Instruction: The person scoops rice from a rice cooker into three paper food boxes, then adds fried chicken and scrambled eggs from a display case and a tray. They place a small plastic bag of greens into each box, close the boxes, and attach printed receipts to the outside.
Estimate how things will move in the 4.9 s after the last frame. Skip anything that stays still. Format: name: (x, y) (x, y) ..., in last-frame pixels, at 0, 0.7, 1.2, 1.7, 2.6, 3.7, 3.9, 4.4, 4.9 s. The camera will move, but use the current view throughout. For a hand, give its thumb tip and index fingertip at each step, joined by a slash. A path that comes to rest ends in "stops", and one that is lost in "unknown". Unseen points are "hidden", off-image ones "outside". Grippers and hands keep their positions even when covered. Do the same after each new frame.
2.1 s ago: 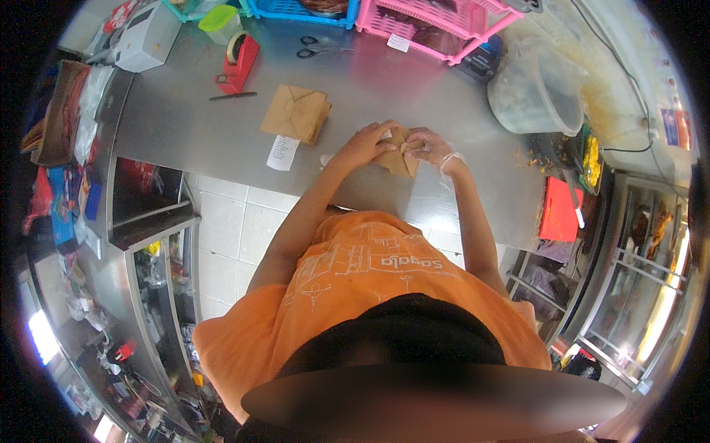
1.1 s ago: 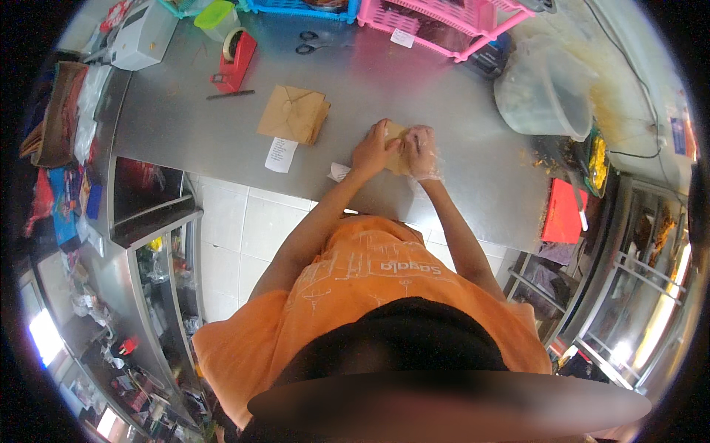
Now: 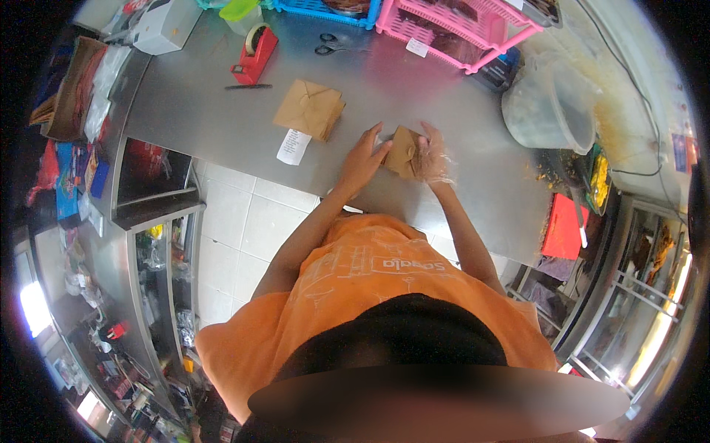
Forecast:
brown paper food box: (403, 153) (398, 153) (385, 122) (286, 100) (239, 119) (163, 84) stops
stack of brown paper food boxes: (309, 109) (309, 109) (309, 109) (309, 109) (265, 132) (190, 90) stops
short printed receipt: (293, 147) (293, 147) (293, 147) (293, 147) (242, 166) (171, 121) stops
long printed receipt: (375, 142) (322, 190) (278, 170) (245, 140) (217, 145) (226, 193) (227, 193) (240, 142) (230, 96)
small container with green lid: (241, 12) (241, 12) (241, 12) (241, 12) (241, 12) (214, 16) (206, 14) (196, 10) (196, 10)
red tape dispenser: (255, 54) (255, 54) (255, 54) (255, 54) (255, 54) (255, 54) (255, 54) (259, 57) (219, 27)
left hand: (389, 146)/(376, 122) (379, 152)/(373, 132) (290, 158)/(293, 147) (259, 123)/(252, 117) (237, 129)/(211, 117) (239, 154)/(233, 147) (242, 153)/(233, 147) (267, 95)/(250, 87) (226, 49)/(216, 51)
right hand: (418, 139)/(421, 126) (403, 149)/(414, 120) (378, 129)/(401, 90) (296, 123)/(306, 68) (266, 153)/(274, 110) (218, 16)/(229, 9) (209, 11)/(222, 4) (278, 70)/(285, 45) (236, 45)/(241, 15)

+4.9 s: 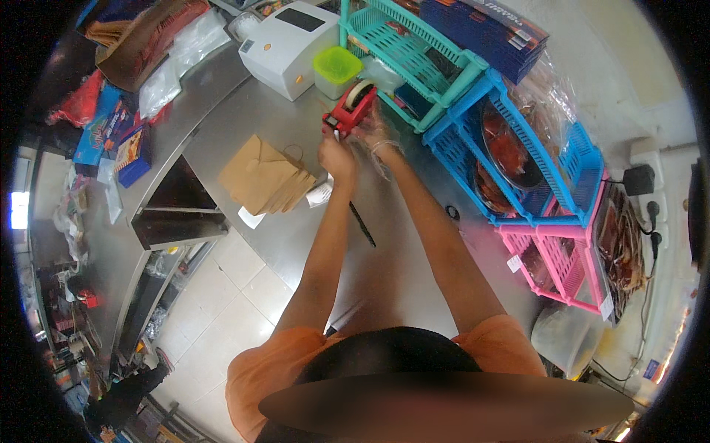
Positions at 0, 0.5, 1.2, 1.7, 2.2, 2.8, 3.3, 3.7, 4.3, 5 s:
long printed receipt: (321, 194) (382, 207) (452, 332) outside outside outside (544, 422) (565, 406) (573, 397) (569, 392)
left hand: (341, 134)/(328, 128) (381, 177)/(382, 140) (534, 314)/(555, 286) outside/(541, 439) outside (557, 429)/(561, 429) (558, 416)/(560, 411) (574, 401)/(577, 392) (585, 390)/(585, 387) (579, 386)/(579, 381)
right hand: (351, 131)/(373, 97) (387, 243)/(395, 232) (408, 356)/(420, 334) outside/(403, 436) outside outside (520, 437)/(519, 435) (544, 424)/(541, 422) (601, 418)/(601, 418) (611, 407)/(613, 406)

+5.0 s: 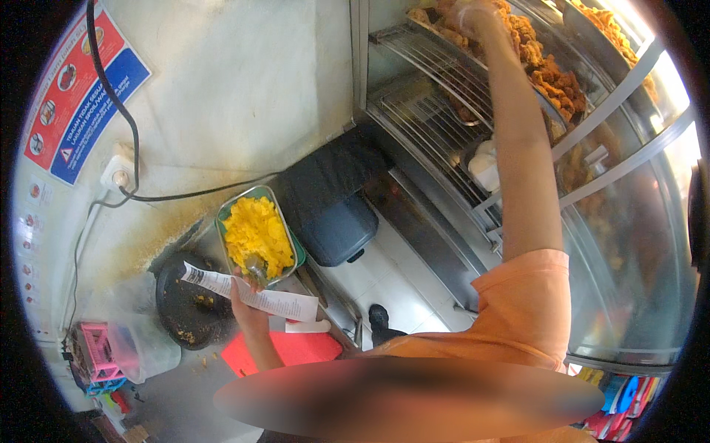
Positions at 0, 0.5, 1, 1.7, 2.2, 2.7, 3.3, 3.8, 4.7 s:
long printed receipt: (253, 295) (246, 306) (272, 303) (204, 373) (206, 356) (216, 361) (227, 345) (223, 348) (233, 397)
fried chicken piece: hidden (478, 1) (381, 67) (150, 346) stops
fried chicken pieces: hidden hidden hidden hidden hidden hidden hidden (518, 1) (179, 262)
left hand: (231, 279)/(237, 268) (225, 294)/(230, 283) (258, 297)/(261, 280) (186, 396)/(192, 348) (177, 369)/(201, 325) (186, 365)/(211, 332) (195, 347)/(223, 317) (195, 351)/(219, 319) (213, 405)/(216, 379)
right hand: (457, 16)/(461, 8) (472, 12)/(476, 3) (392, 61)/(384, 51) (202, 276)/(201, 275) (397, 49)/(404, 39) (486, 14)/(492, 9) (499, 10)/outside (521, 0)/outside (181, 252)/(181, 237)

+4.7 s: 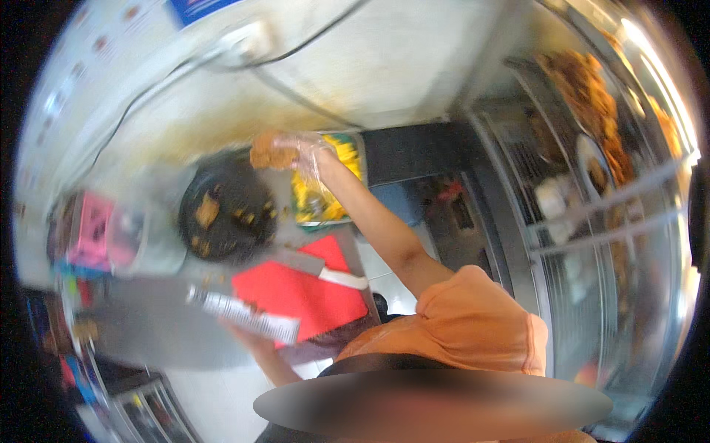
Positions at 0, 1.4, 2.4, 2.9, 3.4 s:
long printed receipt: (244, 315) (271, 254) (266, 270) (275, 274) (219, 345)
fried chicken pieces: (272, 153) (593, 97) (568, 85) (474, 95) (231, 223)
left hand: (219, 317)/(232, 291) (244, 246)/(267, 224) (244, 264)/(259, 245) (261, 276)/(271, 252) (209, 346)/(215, 323)
right hand: (285, 142)/(284, 133) (593, 92)/(594, 97) (563, 77)/(565, 80) (488, 91)/(475, 80) (228, 206)/(227, 215)

